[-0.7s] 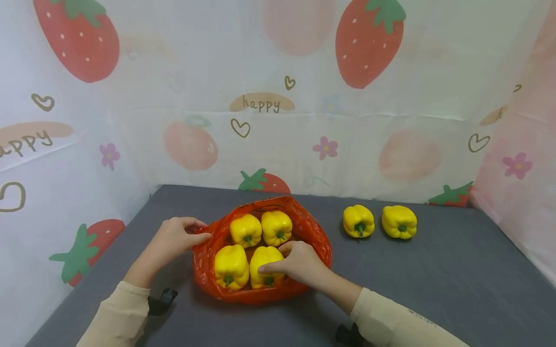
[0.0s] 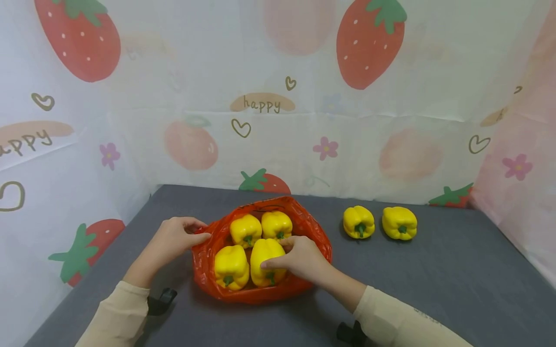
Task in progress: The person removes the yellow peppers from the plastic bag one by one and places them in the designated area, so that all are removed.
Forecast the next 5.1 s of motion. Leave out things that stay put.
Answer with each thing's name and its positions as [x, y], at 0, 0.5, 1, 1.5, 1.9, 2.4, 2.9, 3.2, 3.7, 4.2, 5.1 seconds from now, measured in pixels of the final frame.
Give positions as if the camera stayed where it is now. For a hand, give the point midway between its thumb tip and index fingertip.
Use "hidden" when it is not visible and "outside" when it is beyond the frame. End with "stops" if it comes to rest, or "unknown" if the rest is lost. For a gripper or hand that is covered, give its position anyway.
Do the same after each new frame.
yellow bell pepper: [268, 262] [273, 248] [290, 241] [312, 236] [331, 233] [346, 232] [361, 234] [367, 235] [376, 235] [388, 234] [410, 230]
right hand: [266, 249] [273, 234] [290, 227] [311, 223] [328, 221] [342, 220] [354, 223] [362, 223] [369, 223] [381, 221] [404, 216]

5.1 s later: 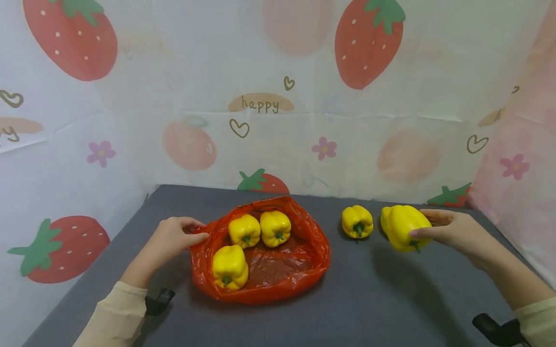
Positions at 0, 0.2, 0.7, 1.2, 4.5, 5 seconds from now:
yellow bell pepper: [408, 229] [414, 229] [425, 231] [432, 229] hidden hidden
right hand: [403, 216] [407, 215] [416, 217] [423, 217] unknown

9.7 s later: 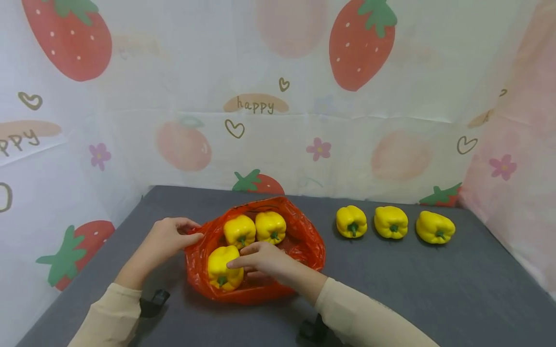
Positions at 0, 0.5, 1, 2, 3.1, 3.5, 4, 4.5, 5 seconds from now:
yellow bell pepper: [225, 268] [225, 268] [229, 267] [268, 254] [317, 247] [331, 252] [353, 255] [360, 261] [364, 264]
right hand: [235, 253] [227, 257] [235, 252] [275, 238] [320, 233] [334, 238] [353, 243] [358, 250] [362, 251]

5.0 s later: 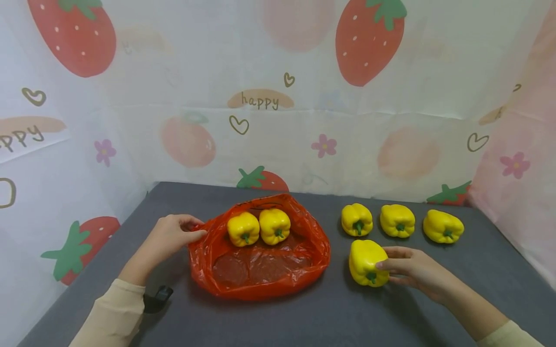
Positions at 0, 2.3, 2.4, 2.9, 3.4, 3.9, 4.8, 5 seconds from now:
right hand: [367, 250] [371, 233] [369, 228] [330, 217] [298, 215] [282, 211] [271, 212] [270, 212]

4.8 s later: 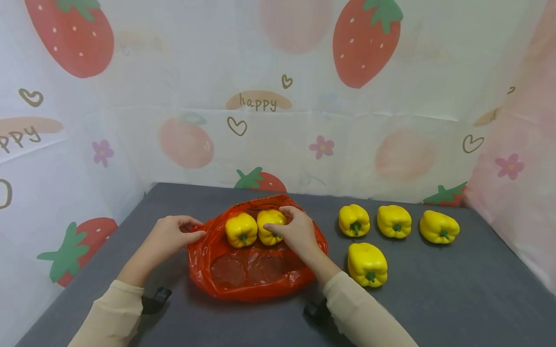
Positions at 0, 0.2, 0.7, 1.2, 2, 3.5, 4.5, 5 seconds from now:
yellow bell pepper: [272, 227] [271, 228] [271, 227] [273, 228] [288, 228] [357, 228] [405, 242] [416, 250]
right hand: [269, 213] [268, 213] [268, 216] [270, 217] [289, 218] [356, 217] [403, 231] [414, 238]

